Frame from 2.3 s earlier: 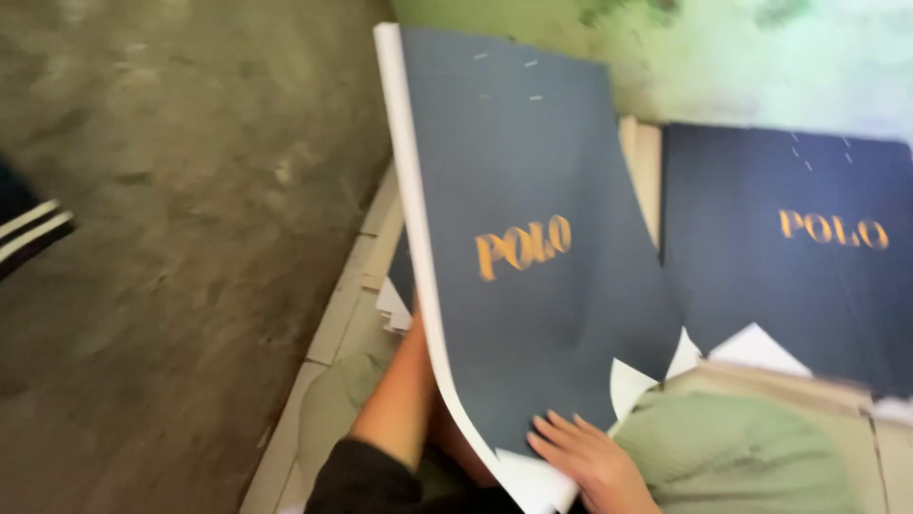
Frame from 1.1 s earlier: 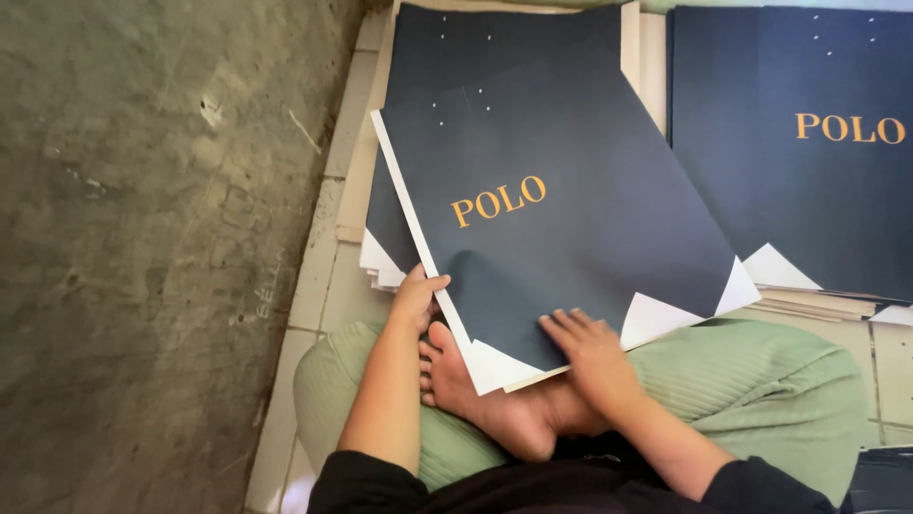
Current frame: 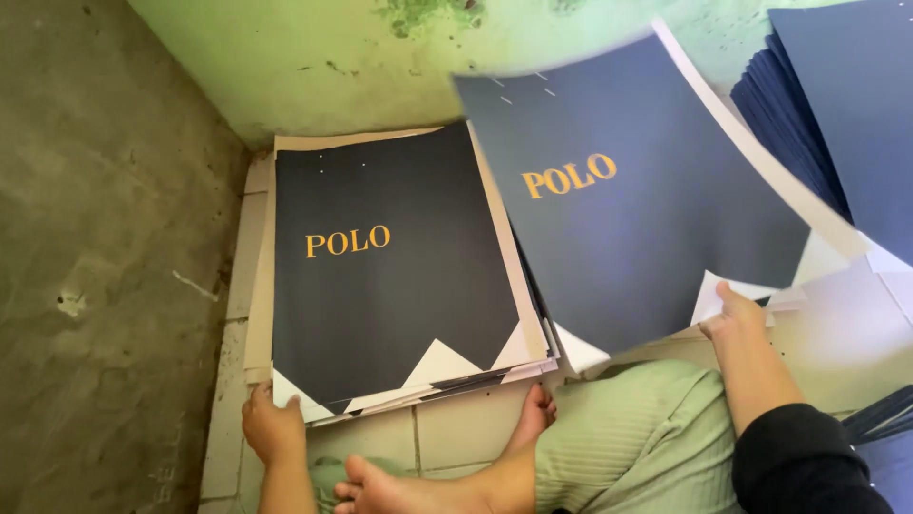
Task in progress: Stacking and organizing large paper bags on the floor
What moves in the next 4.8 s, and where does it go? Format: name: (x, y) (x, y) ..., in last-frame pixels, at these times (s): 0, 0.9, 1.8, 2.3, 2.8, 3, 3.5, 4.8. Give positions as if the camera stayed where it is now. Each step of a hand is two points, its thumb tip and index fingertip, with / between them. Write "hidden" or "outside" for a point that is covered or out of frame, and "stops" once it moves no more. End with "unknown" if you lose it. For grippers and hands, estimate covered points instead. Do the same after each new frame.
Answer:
navy POLO paper bag: (649, 193) (546, 275) (546, 275) (546, 275) (546, 275) (546, 275) hidden hidden
navy POLO paper bag: (397, 264) (401, 255) (541, 169) (683, 88) (797, 99) (663, 186) (656, 215) (643, 216)
navy POLO paper bag: hidden hidden (391, 267) (391, 267) (391, 267) (391, 267) (391, 267) (416, 256)
left hand: (292, 397)/(271, 383) (297, 393)/(295, 377) (368, 418)/(366, 386) (393, 417)/(390, 387) (382, 409)/(380, 378) (342, 387)/(335, 365) (310, 394)/(292, 382) (338, 379)/(329, 368)

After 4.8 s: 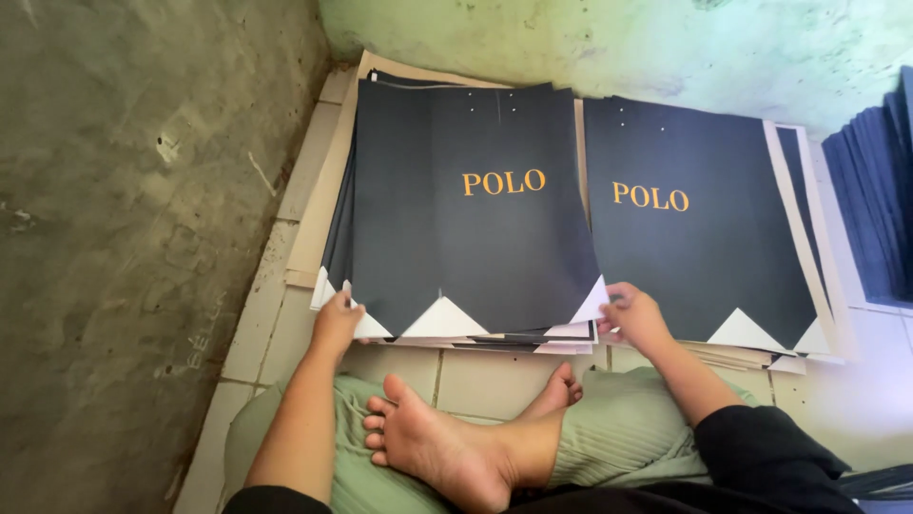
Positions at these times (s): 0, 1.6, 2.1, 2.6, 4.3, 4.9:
navy POLO paper bag: (474, 211) (721, 233) (705, 246) (698, 234) hidden hidden
navy POLO paper bag: hidden (468, 219) (468, 219) (488, 217) (699, 229) (677, 225)
left hand: (367, 308)/(359, 297) (358, 322)/(331, 299) (356, 320)/(336, 294) (378, 325)/(375, 315) (342, 308)/(333, 294) (334, 311)/(331, 289)
right hand: (604, 307)/(605, 293) (794, 338)/(799, 336) (748, 355)/(769, 356) (638, 288)/(639, 288) (763, 374)/(756, 348) (750, 373)/(755, 345)

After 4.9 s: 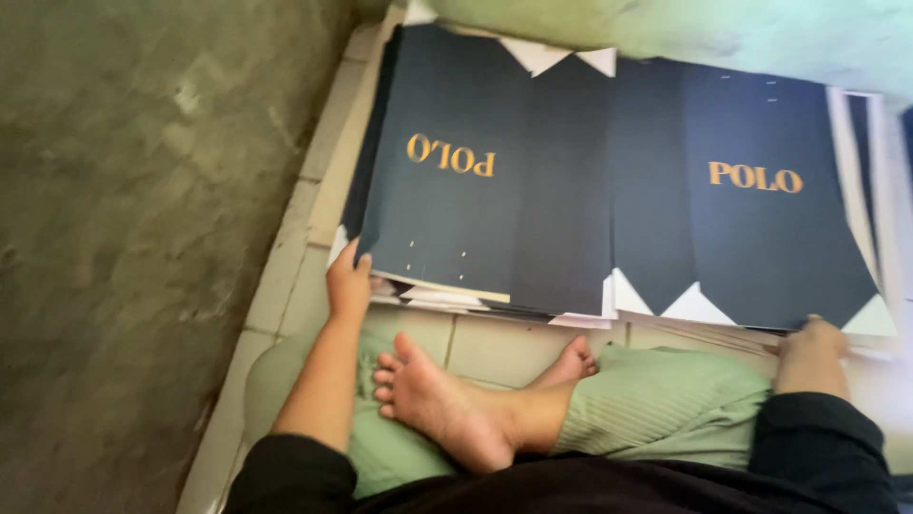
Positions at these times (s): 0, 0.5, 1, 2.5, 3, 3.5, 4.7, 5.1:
navy POLO paper bag: (735, 197) (759, 194) (759, 194) hidden hidden hidden hidden hidden
navy POLO paper bag: (488, 171) (553, 186) (794, 250) (775, 199) (804, 185) stops
navy POLO paper bag: hidden (514, 175) (514, 175) (514, 175) (514, 175) (514, 175) (597, 178) (682, 204)
left hand: (366, 265)/(364, 243) (348, 300)/(365, 262) (258, 207)/(256, 188) (406, 274)/(383, 250) (410, 271)/(388, 246) (415, 272)/(397, 251) stops
right hand: (798, 361)/(808, 332) (778, 250)/(859, 228) (800, 269)/(855, 267) (882, 329)/(910, 348) (659, 268)/(665, 254) (613, 255)/(631, 236) (720, 240)/(730, 228) (853, 321)/(781, 300)

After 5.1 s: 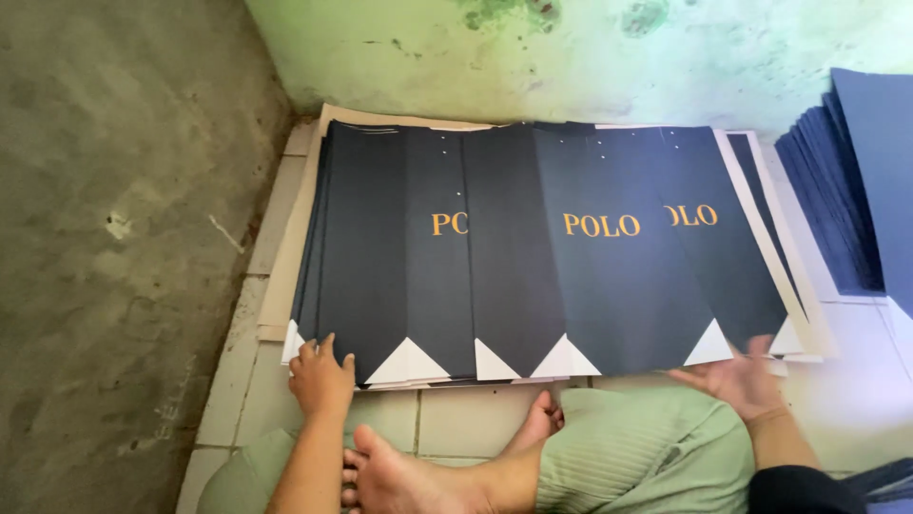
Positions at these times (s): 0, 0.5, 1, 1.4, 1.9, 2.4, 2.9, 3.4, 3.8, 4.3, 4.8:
navy POLO paper bag: (585, 251) (635, 233) (666, 240) (651, 243) (656, 236) (656, 236) (655, 234) (669, 232) (667, 230) (678, 231) (684, 234)
stack of navy POLO paper bags: (692, 246) (692, 246) (692, 246) (692, 246) (692, 246) (692, 246) (692, 246) (673, 243) (669, 241) (677, 241) (680, 243)
right hand: (752, 335)/(692, 325) (739, 333)/(736, 333) (772, 338)/(769, 343) (748, 339)/(743, 343) (629, 337)/(631, 348) (579, 354)/(562, 298) (604, 314)/(584, 284) (621, 311)/(596, 287) (611, 314)/(590, 293) (621, 313)/(600, 283) (634, 311)/(622, 271)

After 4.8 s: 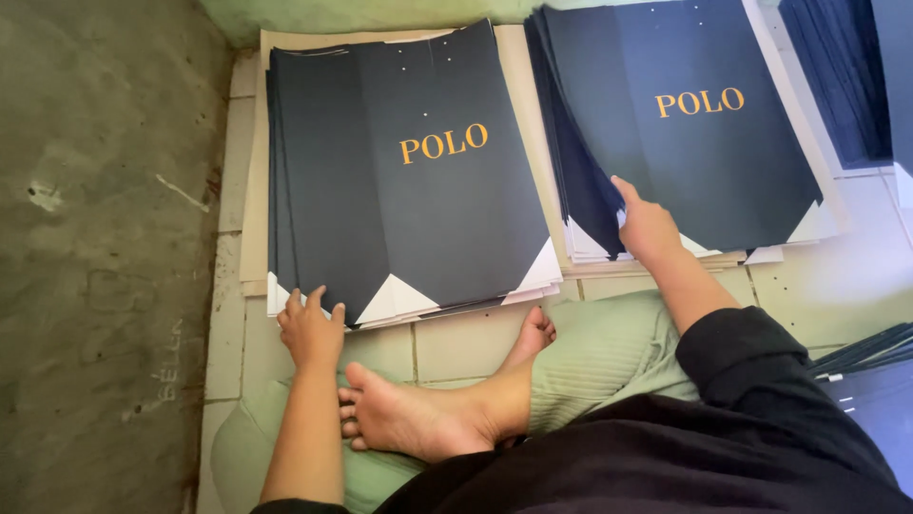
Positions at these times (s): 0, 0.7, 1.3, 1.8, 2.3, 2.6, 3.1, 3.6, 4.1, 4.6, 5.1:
navy POLO paper bag: (682, 128) (687, 135) (688, 136) (656, 165) stops
stack of navy POLO paper bags: (675, 136) (683, 137) (690, 136) (659, 163) (652, 164) (648, 166) (646, 165) (647, 165) (641, 163) stops
left hand: (342, 308)/(324, 293) (597, 268)/(558, 247) (618, 269)/(616, 242) (584, 221)/(556, 221) (569, 242)/(547, 232) (571, 243)/(545, 231) (551, 236)/(541, 233) (545, 241)/(552, 240) (545, 254)/(548, 243) (562, 265)/(556, 236) (559, 265)/(553, 240)
right hand: (631, 220)/(615, 178) (613, 236)/(593, 209) (587, 226)/(598, 217) (584, 258)/(591, 256) (574, 245)/(585, 235) (584, 236)/(574, 224) (568, 242)/(569, 229) (563, 242)/(574, 230) (557, 237)/(557, 226) (547, 244)/(561, 224) (582, 225)/(571, 196)

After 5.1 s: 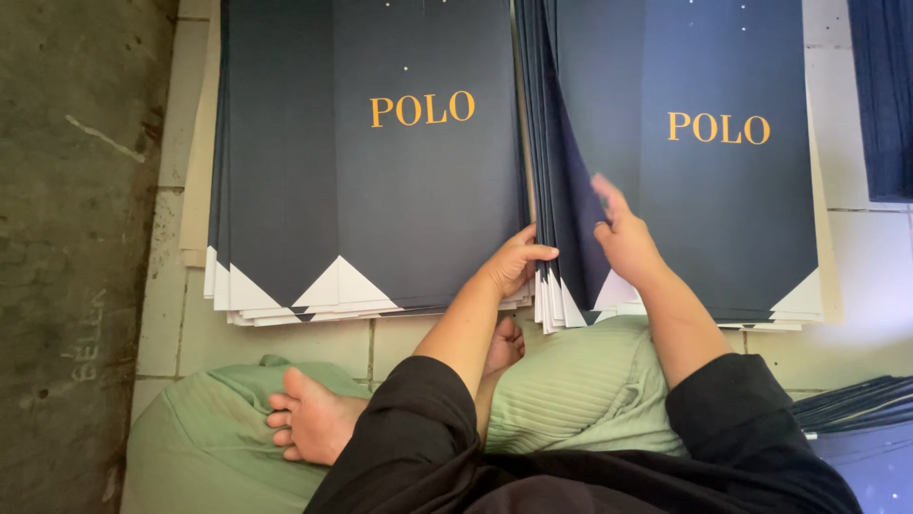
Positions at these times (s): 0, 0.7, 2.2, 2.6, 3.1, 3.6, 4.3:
left hand: (554, 259)/(552, 229) (548, 265)/(552, 236) (557, 239)/(557, 223) (564, 237)/(555, 221) (543, 231)/(552, 216) (558, 235)/(556, 224) (543, 233)/(553, 223)
right hand: (593, 227)/(587, 189) (587, 237)/(579, 194) (582, 224)/(569, 208) (576, 216)/(579, 218) (574, 220)/(569, 189) (557, 227)/(557, 209) (554, 227)/(552, 205)

